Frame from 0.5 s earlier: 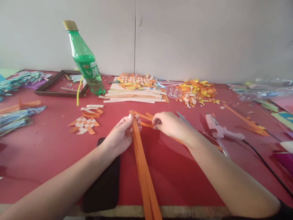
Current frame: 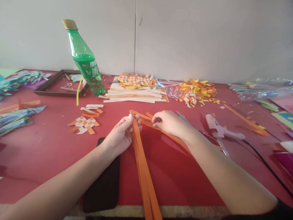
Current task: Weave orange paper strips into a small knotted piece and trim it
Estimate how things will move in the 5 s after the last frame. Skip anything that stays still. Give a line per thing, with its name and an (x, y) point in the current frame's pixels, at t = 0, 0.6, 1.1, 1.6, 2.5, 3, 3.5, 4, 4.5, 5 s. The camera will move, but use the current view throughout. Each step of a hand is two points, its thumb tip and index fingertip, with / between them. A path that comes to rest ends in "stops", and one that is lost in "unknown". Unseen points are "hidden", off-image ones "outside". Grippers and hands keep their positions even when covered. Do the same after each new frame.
bundle of orange paper strips: (142, 168) (142, 168) (143, 169) (143, 168) (143, 168) (143, 168) (143, 166) (144, 163) stops
small bunch of orange paper strips: (174, 138) (173, 138) (147, 124) (156, 129) (173, 140) (173, 138) (159, 138) (154, 156) (152, 156) (151, 159)
left hand: (132, 116)/(134, 117) (133, 115)/(133, 117) (133, 115)/(133, 117) (133, 115)/(133, 118) (133, 115)/(133, 118) (132, 115)/(134, 117) (133, 115)/(132, 118) (129, 113)/(128, 118) (130, 113)/(129, 118) (137, 117)/(132, 123)
right hand: (157, 124)/(154, 125) (155, 124)/(153, 126) (157, 129)/(155, 131) unknown

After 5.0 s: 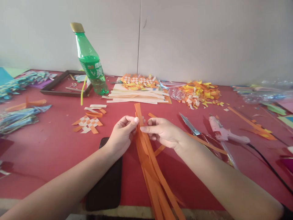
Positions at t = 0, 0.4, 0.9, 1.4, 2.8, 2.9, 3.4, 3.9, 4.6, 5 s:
bundle of orange paper strips: (148, 164) (148, 165) (144, 167) (145, 168) (146, 172) (146, 172) (147, 172) (148, 174) (142, 174) (142, 149)
left hand: (141, 118)/(135, 123) (141, 118)/(136, 123) (147, 124)/(140, 128) (147, 125)/(140, 130) (145, 124)/(140, 128) (146, 125)/(140, 129) (145, 124)/(140, 128) (145, 124)/(141, 128) (152, 131)/(155, 135) (154, 131)/(155, 134)
right hand: (139, 131)/(151, 126) (137, 129)/(149, 124) (147, 113)/(144, 106) (147, 113)/(145, 110) (144, 118)/(142, 118) (144, 118)/(141, 118) (143, 120)/(141, 118) (144, 122)/(142, 122) (147, 117)/(147, 117) (165, 99)/(165, 97)

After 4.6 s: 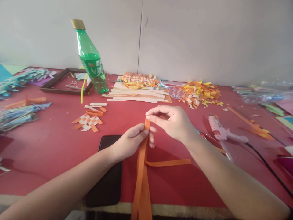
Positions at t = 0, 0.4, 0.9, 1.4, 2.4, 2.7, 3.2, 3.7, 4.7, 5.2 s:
bundle of orange paper strips: (142, 171) (142, 147) (155, 129) (165, 114) (289, 160) outside (149, 165) (145, 170) (146, 167) (148, 166)
single orange paper strip: (220, 150) (220, 150) (220, 150) (220, 150) (220, 150) (220, 150) (220, 150) (220, 150) (156, 119) (185, 129)
left hand: (152, 129)/(156, 134) (155, 130)/(155, 132) (157, 137)/(155, 139) (151, 137)/(150, 125) (128, 219)/outside (136, 176)/(135, 201) (148, 126)/(147, 132) (146, 124)/(146, 126) (143, 121)/(139, 121) (141, 118)/(136, 120)
right hand: (148, 115)/(147, 116) (165, 97)/(165, 96) (183, 86)/(186, 82) (199, 79)/(203, 75) unknown

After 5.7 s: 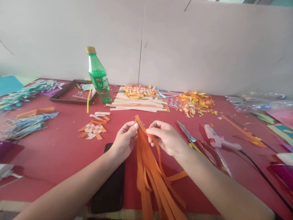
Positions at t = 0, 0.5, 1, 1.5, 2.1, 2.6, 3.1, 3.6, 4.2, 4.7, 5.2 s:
bundle of orange paper strips: (151, 170) (151, 171) (148, 173) (149, 175) (148, 176) (148, 177) (150, 178) (154, 157) (168, 107) (169, 95) (151, 120)
single orange paper strip: (160, 162) (160, 163) (162, 166) (166, 169) (167, 169) (161, 175) hidden hidden hidden hidden hidden
left hand: (139, 124)/(135, 125) (139, 124)/(136, 124) (145, 130)/(143, 128) (147, 132)/(144, 132) (147, 132)/(144, 132) (147, 131)/(145, 134) (151, 135)/(154, 144) (159, 147)/(165, 150) (142, 136)/(146, 134) (128, 113)/(135, 98) (155, 61)/(172, 76)
right hand: (146, 129)/(152, 130) (145, 132)/(151, 132) (148, 125)/(145, 121) (147, 126)/(144, 125) (146, 127)/(142, 127) (145, 128)/(144, 127) (148, 126)/(142, 127) (167, 99)/(166, 96) (206, 45)/(224, 30) (198, 23)/(211, 10) (159, 61)/(164, 55)

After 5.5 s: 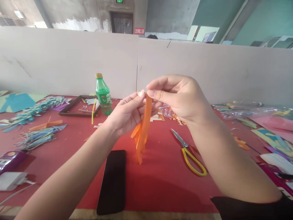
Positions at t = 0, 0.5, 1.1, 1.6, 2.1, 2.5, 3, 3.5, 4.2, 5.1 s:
bundle of orange paper strips: (144, 128) (147, 139) (146, 128) (155, 134) (159, 129) (157, 123) (147, 123) (157, 117) (162, 115) (166, 109)
left hand: (146, 91)/(152, 96) (150, 95)/(156, 101) (154, 117)/(160, 125) (157, 142)/(159, 152) (154, 149)/(158, 166) (141, 175)/(143, 174) (151, 83)/(163, 101) (161, 111)/(162, 125) (152, 138)/(149, 148) (141, 146)/(143, 150)
right hand: (146, 92)/(149, 91) (147, 89)/(152, 86) (153, 82)/(158, 76) (167, 80)/(172, 75) (176, 77)/(181, 73) (178, 71)/(186, 69) (149, 84)/(157, 84) (167, 75)/(173, 71) (183, 74)/(189, 70) (194, 74)/(198, 69)

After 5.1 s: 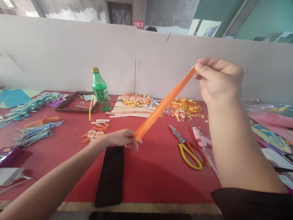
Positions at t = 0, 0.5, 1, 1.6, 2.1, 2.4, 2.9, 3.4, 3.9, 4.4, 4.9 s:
bundle of orange paper strips: (164, 105) (146, 113) (144, 120) (131, 129) (124, 136) (139, 122) (149, 120) (148, 124) (146, 127) (142, 130) (138, 132)
left hand: (139, 142)/(141, 145) (150, 92)/(157, 96) (151, 90)/(163, 97) (160, 101)/(167, 115) (157, 111)/(160, 120) (140, 124)/(140, 129) (129, 130)/(127, 136) (127, 130)/(125, 133) (122, 129)/(126, 129) (116, 131)/(120, 132) (111, 132)/(115, 135)
right hand: (193, 68)/(197, 63) (151, 84)/(155, 80) (147, 80)/(153, 79) (160, 103)/(150, 91) (165, 102)/(161, 103) (172, 102)/(170, 102) (178, 109)/(177, 108) (171, 117)/(172, 117) (170, 123)/(169, 121) (166, 128)/(166, 128) (164, 130)/(162, 132)

